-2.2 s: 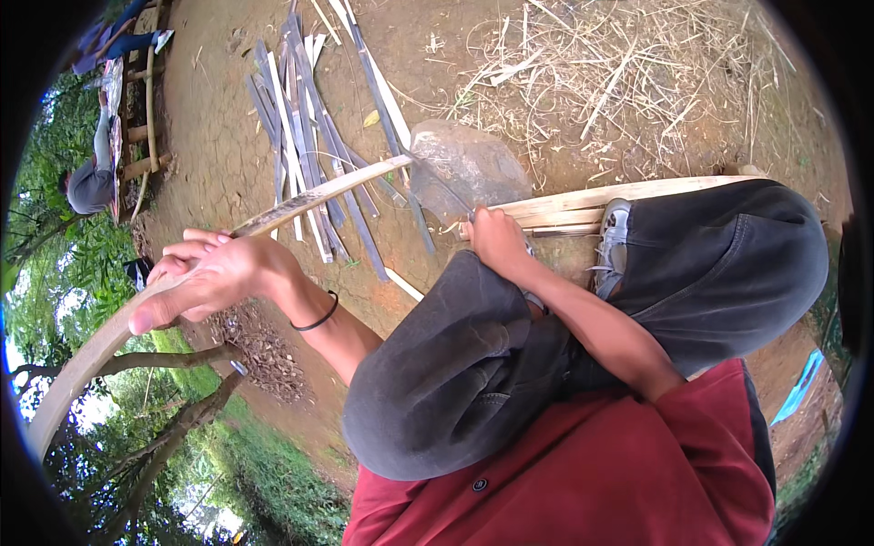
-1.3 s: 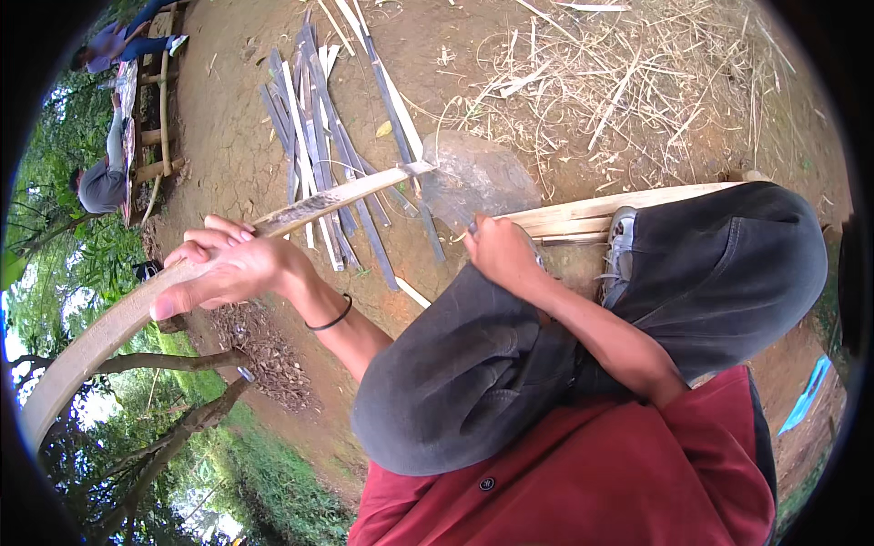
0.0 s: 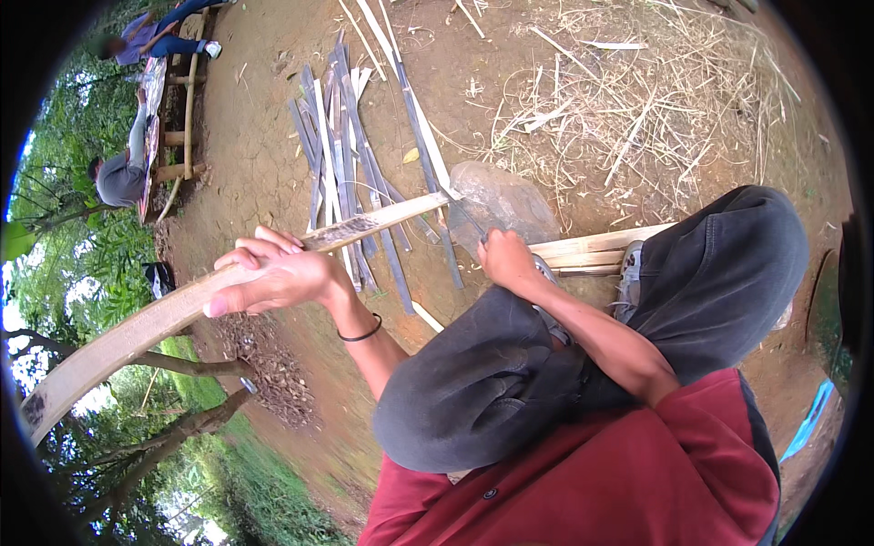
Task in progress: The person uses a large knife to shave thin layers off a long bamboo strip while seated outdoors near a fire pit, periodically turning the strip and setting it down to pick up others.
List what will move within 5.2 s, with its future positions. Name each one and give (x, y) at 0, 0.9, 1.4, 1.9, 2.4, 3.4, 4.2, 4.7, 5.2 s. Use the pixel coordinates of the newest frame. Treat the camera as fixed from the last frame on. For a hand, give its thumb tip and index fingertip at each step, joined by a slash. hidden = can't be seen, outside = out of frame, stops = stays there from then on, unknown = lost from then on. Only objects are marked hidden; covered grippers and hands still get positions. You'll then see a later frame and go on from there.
long bamboo strip: (298, 246) (314, 243) (310, 261) (308, 250) (308, 248) (309, 238) stops
large knife with wooden handle: (467, 227) (413, 233) (428, 235) (413, 234) (432, 227) (447, 215) (442, 223) (427, 225) (449, 218)
left hand: (210, 318)/(247, 260) (218, 322)/(258, 256) (228, 349)/(259, 283) (221, 336)/(249, 268) (219, 340)/(243, 265) (212, 329)/(245, 258) (221, 331)/(249, 251) stops
right hand: (477, 248)/(488, 246) (453, 265)/(464, 262) (452, 275)/(462, 268) (456, 269)/(465, 261) (453, 268)/(462, 260) (463, 252)/(472, 250) (462, 258)/(469, 253) (463, 255)/(471, 252) (465, 248)/(471, 245)

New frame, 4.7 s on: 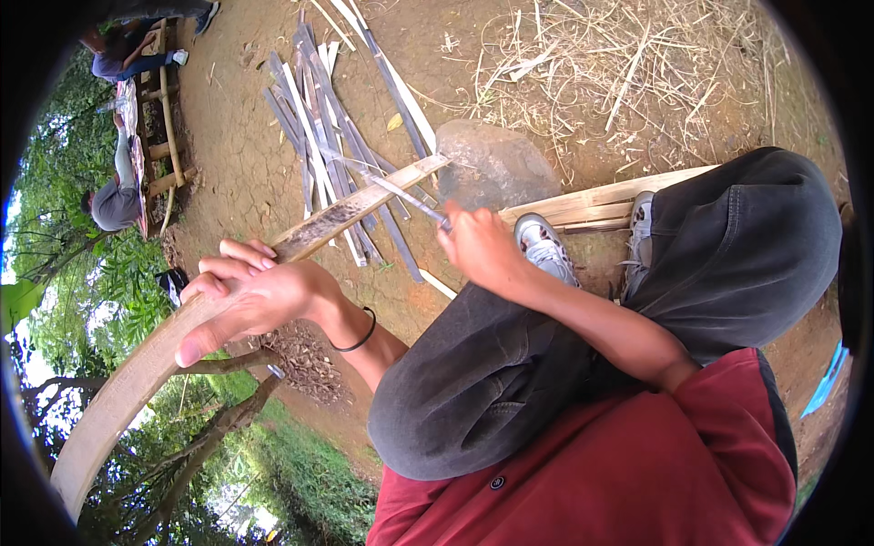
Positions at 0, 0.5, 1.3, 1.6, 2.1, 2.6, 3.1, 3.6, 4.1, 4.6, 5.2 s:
long bamboo strip: (273, 253) (268, 253) (270, 256) (269, 257) (271, 254) (270, 248) (265, 257) (267, 270) (267, 267) (262, 257) (266, 256)
large knife with wooden handle: (410, 199) (433, 189) (423, 200) (442, 197) (395, 205) (415, 198) (396, 199) (402, 206) (387, 211) (414, 187) (390, 201)
left hand: (196, 369)/(216, 278) (196, 371)/(215, 280) (196, 375)/(213, 280) (194, 377)/(214, 283) (192, 373)/(215, 280) (191, 370)/(214, 280) (187, 363)/(210, 291) (195, 371)/(221, 302) (192, 369)/(216, 298) stops
right hand: (453, 227)/(462, 222) (454, 220)/(461, 214) (452, 230)/(461, 226) (455, 223)/(464, 218) (448, 238)/(455, 230) (452, 234)/(460, 228) (440, 237)/(443, 220) (438, 248)/(442, 229) (442, 241)/(450, 225) (447, 225)/(456, 217) (442, 232)/(456, 231)

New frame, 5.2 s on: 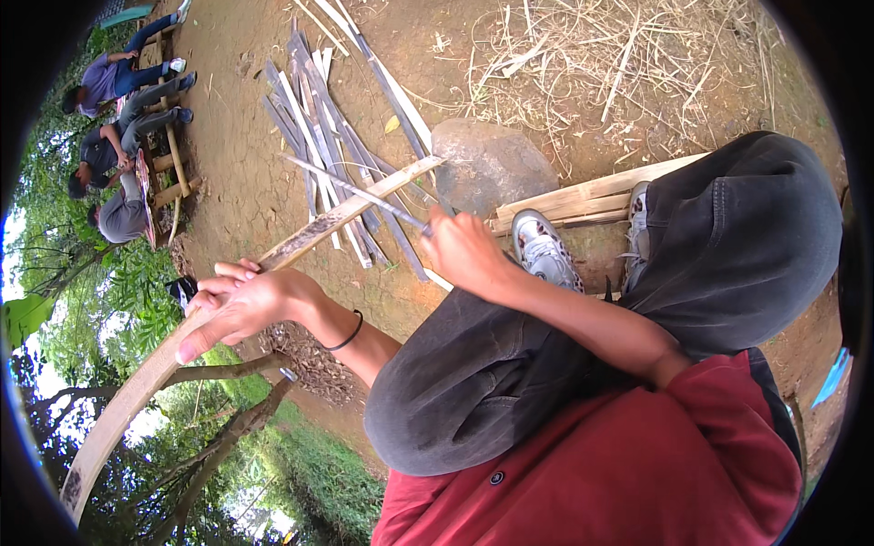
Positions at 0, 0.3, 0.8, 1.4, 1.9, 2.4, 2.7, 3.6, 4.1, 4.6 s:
long bamboo strip: (261, 265) (261, 267) (262, 261) (262, 254) (258, 258) (257, 250) (254, 248) (259, 241) (169, 303) (174, 325)
large knife with wooden handle: (384, 205) (381, 209) (383, 207) (420, 191) (387, 201) (414, 200) (422, 194) (436, 185) (454, 168) (455, 175)
left hand: (184, 368)/(213, 301) (183, 369)/(213, 307) (182, 361)/(213, 301) (180, 359)/(212, 296) (181, 360)/(208, 291) (174, 351)/(205, 287) (169, 342)/(205, 281) (166, 336)/(205, 280) (179, 317)/(214, 267) (193, 323)/(232, 286)
right hand: (436, 232)/(450, 231) (426, 240)/(441, 240) (441, 234)/(453, 228) (443, 226)/(453, 222) (437, 235)/(446, 229) (455, 230)/(466, 226) (457, 231)/(468, 227) (456, 220)/(466, 225) (470, 207)/(479, 214) (475, 210)/(480, 210)

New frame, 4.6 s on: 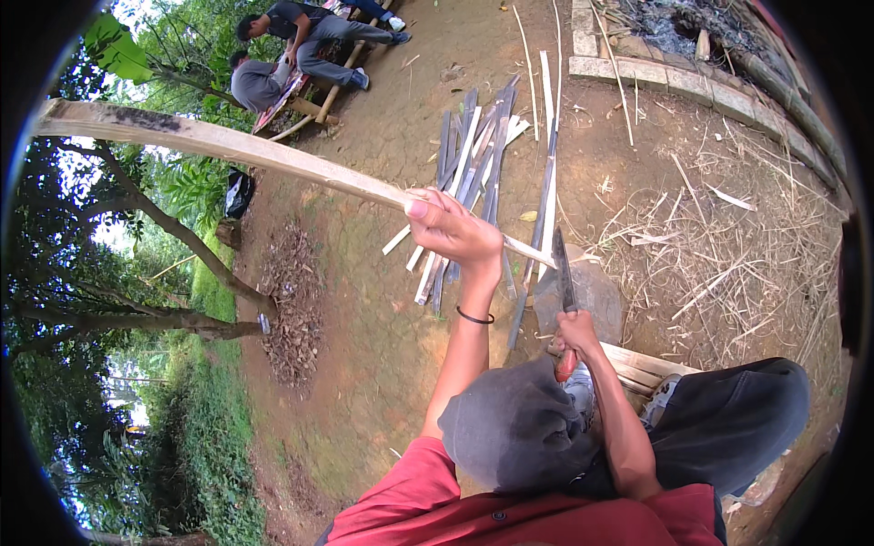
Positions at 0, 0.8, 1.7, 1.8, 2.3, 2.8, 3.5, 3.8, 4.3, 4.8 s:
long bamboo strip: (369, 188) (465, 218) (458, 219) (461, 219) (459, 217) (460, 216) (468, 216) (468, 219) (457, 219) (395, 169)
large knife with wooden handle: (565, 284) (567, 296) (570, 303) (571, 303) (571, 301) (572, 299) (570, 300) (570, 300) (561, 308) (609, 242)
left hand: (405, 206)/(439, 216) (370, 211)/(412, 208) (362, 206)/(404, 211) (363, 206)/(405, 206) (361, 204)/(404, 207) (362, 206)/(403, 206) (371, 213)/(410, 209) (370, 210)/(408, 207) (363, 208)/(401, 208) (372, 181)/(436, 157)
right hand: (561, 317)/(563, 320) (564, 326)/(576, 323) (575, 335)/(575, 335) (571, 334)/(570, 334) (569, 335)/(570, 338) (562, 337)/(566, 341) (570, 336)/(574, 337) (571, 335)/(574, 334) (562, 337)/(570, 334) (609, 288)/(616, 298)

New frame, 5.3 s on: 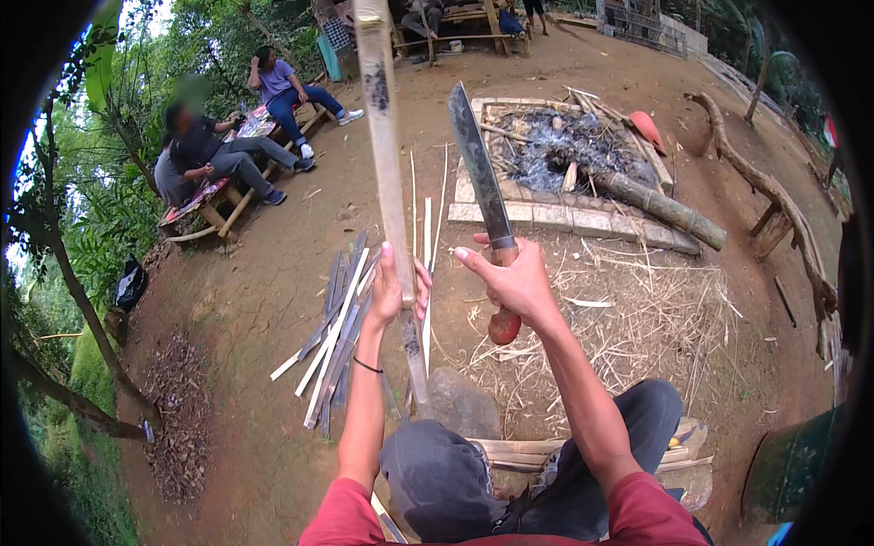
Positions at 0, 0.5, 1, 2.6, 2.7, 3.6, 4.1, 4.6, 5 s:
long bamboo strip: (396, 232) (463, 254) (444, 213) (348, 340) (348, 342) (361, 363) (375, 356) (373, 362) (368, 358)
large knife with wooden handle: (489, 198) (489, 233) (465, 207) (434, 368) (424, 371) (401, 375) (426, 376) (411, 380) (411, 379)
left hand: (380, 246)/(424, 285) (413, 293)/(441, 332) (414, 352)/(460, 378) (317, 305)/(339, 337) (316, 306)/(339, 338) (297, 311)/(325, 343) (313, 301)/(344, 338) stops
right hand: (464, 257)/(479, 250) (445, 269)/(452, 284) (431, 253)/(444, 271) (440, 401)/(443, 402) (435, 401)/(438, 401) (423, 411)/(425, 410) (435, 409)/(439, 407) stops

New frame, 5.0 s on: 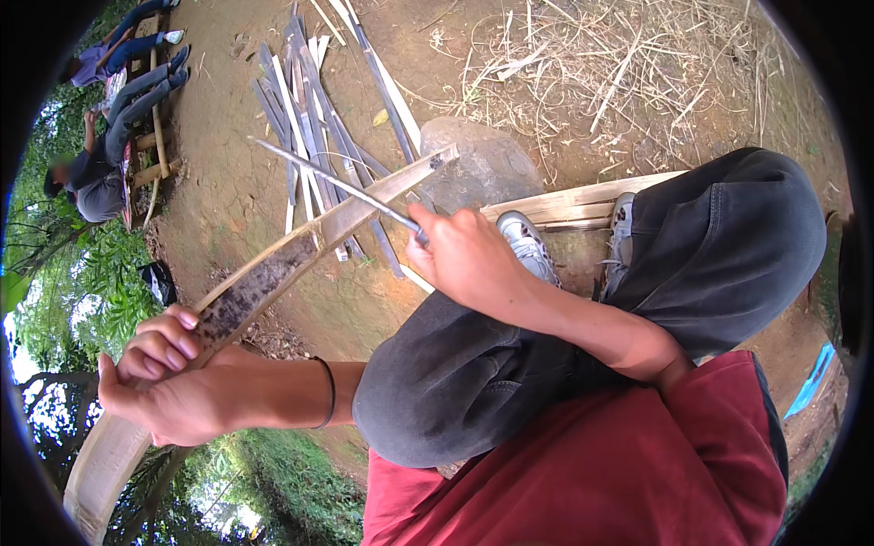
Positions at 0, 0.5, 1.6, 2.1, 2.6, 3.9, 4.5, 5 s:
long bamboo strip: (225, 315) (223, 317) (226, 320) (203, 297) (210, 297) (226, 290) (236, 293) (234, 305)
large knife with wooden handle: (366, 199) (343, 214) (385, 189) (394, 184) (414, 197) (420, 190) (361, 214) (352, 219)
left hand: (105, 375)/(153, 381) (103, 374)/(155, 381) (105, 374)/(159, 386) (98, 339)/(141, 358) (101, 351)/(136, 346) (79, 373)/(148, 359) (91, 386)/(160, 368) (99, 390)/(163, 385)
right hand: (423, 236)/(429, 222) (409, 253)/(414, 233) (437, 225)/(441, 214) (423, 221)/(427, 211) (440, 234)/(445, 222) (442, 232)/(447, 224) (424, 254)/(428, 245) (421, 252)/(425, 239)

